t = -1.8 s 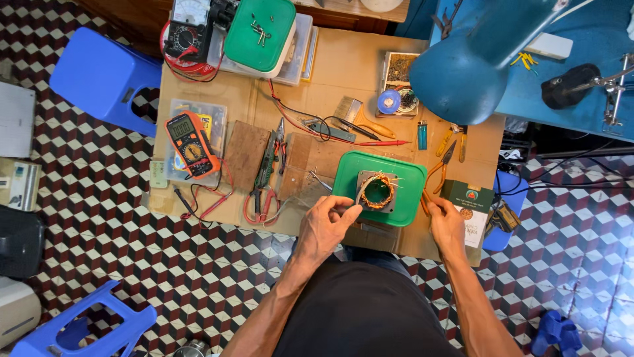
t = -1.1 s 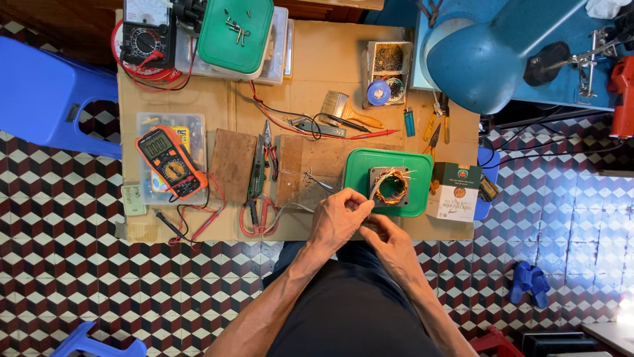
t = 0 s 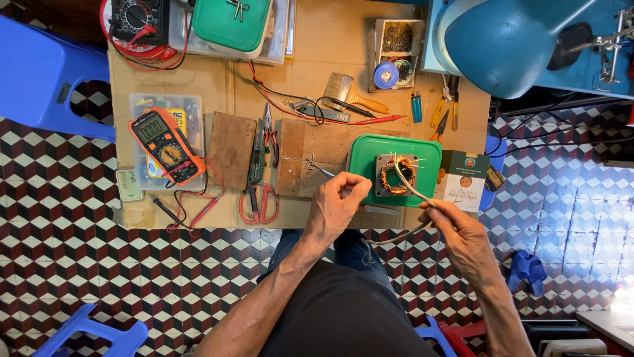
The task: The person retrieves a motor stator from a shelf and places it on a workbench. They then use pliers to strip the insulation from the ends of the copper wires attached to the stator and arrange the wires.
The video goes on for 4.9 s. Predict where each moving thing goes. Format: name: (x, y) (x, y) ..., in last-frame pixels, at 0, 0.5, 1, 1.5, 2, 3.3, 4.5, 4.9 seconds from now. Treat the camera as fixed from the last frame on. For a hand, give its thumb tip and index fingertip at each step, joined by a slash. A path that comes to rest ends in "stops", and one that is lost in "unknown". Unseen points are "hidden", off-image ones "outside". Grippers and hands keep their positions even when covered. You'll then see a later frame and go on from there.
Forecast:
left hand: (365, 185)/(364, 189) (381, 179)/(382, 146) (405, 182)/(408, 166) (409, 171)/(408, 161) (410, 169)/(409, 158) (356, 146)/(353, 138) (404, 152)/(395, 148) (407, 148)/(400, 146)
right hand: (434, 216)/(423, 208) (457, 200)/(443, 192) (466, 183)/(455, 174) (445, 195)/(436, 193) (424, 196)/(417, 206) (427, 200)/(422, 194) (410, 200)/(409, 192) (408, 201)/(408, 192)

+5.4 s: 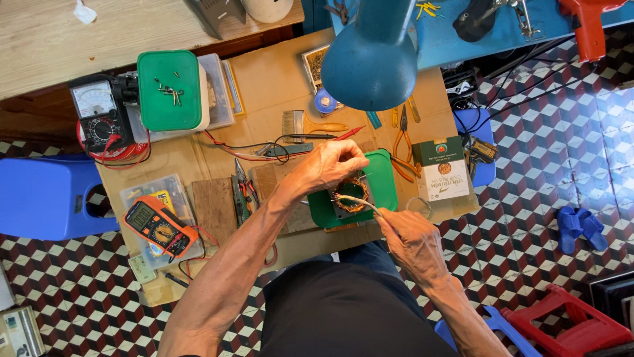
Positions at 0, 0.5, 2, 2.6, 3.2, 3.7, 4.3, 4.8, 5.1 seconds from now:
left hand: (365, 162)/(358, 166) (337, 154)/(336, 155) (360, 157)/(354, 155) (328, 164)/(327, 169) (348, 152)/(345, 156) (327, 184)/(336, 170) (331, 182)/(331, 178) (329, 179)/(333, 167) (306, 176)/(314, 166)
right hand: (380, 222)/(379, 213) (382, 221)/(380, 211) (383, 223)/(381, 213) (393, 215)/(389, 213) (396, 219)/(391, 217) (397, 219)/(392, 213) (396, 215)/(391, 210) stops

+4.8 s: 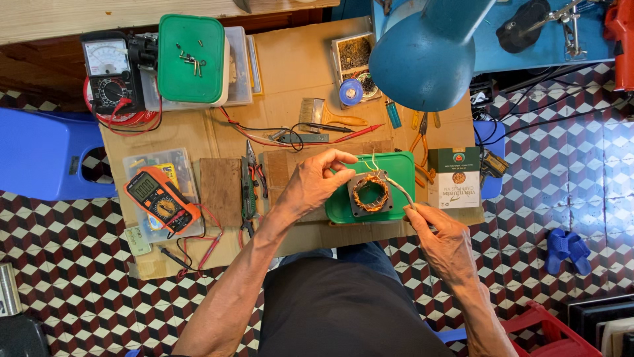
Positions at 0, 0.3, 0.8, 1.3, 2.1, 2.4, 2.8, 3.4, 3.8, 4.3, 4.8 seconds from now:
left hand: (350, 172)/(353, 161) (326, 167)/(334, 158) (336, 169)/(345, 171) (336, 171)/(346, 178) (346, 164)/(354, 174) (349, 166)/(351, 170) (341, 170)/(346, 171) (341, 169)/(348, 175) (329, 174)/(343, 178) (322, 177)/(332, 175) (355, 194)/(350, 180)
right hand: (411, 215)/(406, 209) (411, 214)/(406, 207) (411, 213)/(409, 208) (412, 213)/(409, 207) (415, 214)/(412, 208) (415, 215)/(412, 208) (416, 212)/(412, 208) (421, 208)/(416, 200) stops

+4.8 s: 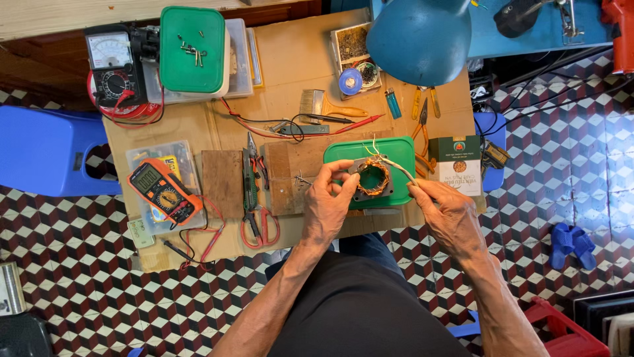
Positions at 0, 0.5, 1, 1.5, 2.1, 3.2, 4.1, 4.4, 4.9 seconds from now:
left hand: (356, 178)/(352, 165) (368, 168)/(368, 161) (362, 172)/(358, 157) (372, 178)/(370, 158) (372, 179)/(369, 159) (362, 169)/(360, 157) (358, 180)/(338, 147) (368, 178)/(358, 151) (355, 139)/(352, 136)
right hand: (415, 192)/(412, 182) (411, 190)/(409, 181) (406, 184)/(405, 177) (415, 184)/(415, 171) (411, 180)/(413, 173) (400, 177)/(400, 181) (409, 176)/(406, 170) (405, 182)/(405, 180) (408, 189)/(406, 179)

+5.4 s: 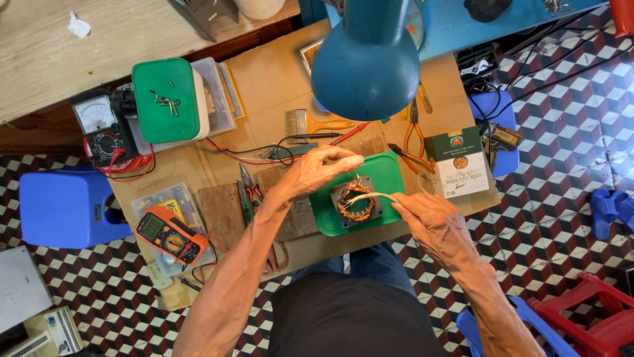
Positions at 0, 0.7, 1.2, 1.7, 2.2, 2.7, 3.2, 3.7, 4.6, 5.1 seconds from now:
left hand: (355, 162)/(354, 161) (345, 180)/(355, 169) (341, 175)/(338, 168) (339, 178)/(334, 169) (336, 196)/(339, 175) (355, 195)/(351, 184) (353, 196)/(350, 188) (352, 194)/(349, 186) (341, 240)/(320, 215) (363, 239)/(322, 190)
right hand: (398, 211)/(394, 197) (398, 207)/(395, 194) (397, 206)/(394, 193) (398, 207)/(395, 195) (397, 205)/(395, 193) (397, 205)/(395, 197) (393, 207)/(391, 193) (378, 204)/(378, 187) (371, 199)/(373, 191) (374, 199)/(375, 192)

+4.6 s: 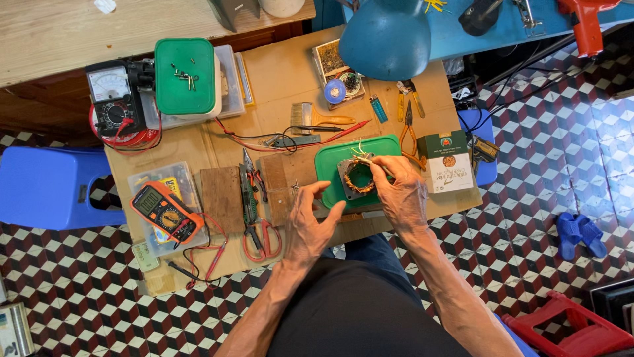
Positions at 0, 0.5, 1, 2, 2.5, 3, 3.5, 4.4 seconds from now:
motor stator with copper windings and white lead cable: (359, 177) (356, 178) (358, 177) (356, 177) (358, 175) (361, 174) (362, 173) (425, 189)
left hand: (343, 206)/(324, 182) (363, 209)/(327, 160) (358, 177)/(354, 149) (354, 194)/(326, 151) (360, 200)/(339, 156) (365, 196)/(340, 155) (371, 196)/(338, 155) (440, 218)/(399, 172)
right hand: (373, 167)/(374, 161) (375, 167)/(375, 162) (377, 168)/(377, 161) (370, 170)/(373, 163) (374, 166)/(374, 161) (376, 162)/(373, 164) (380, 155)/(376, 158) (441, 158)/(430, 155)

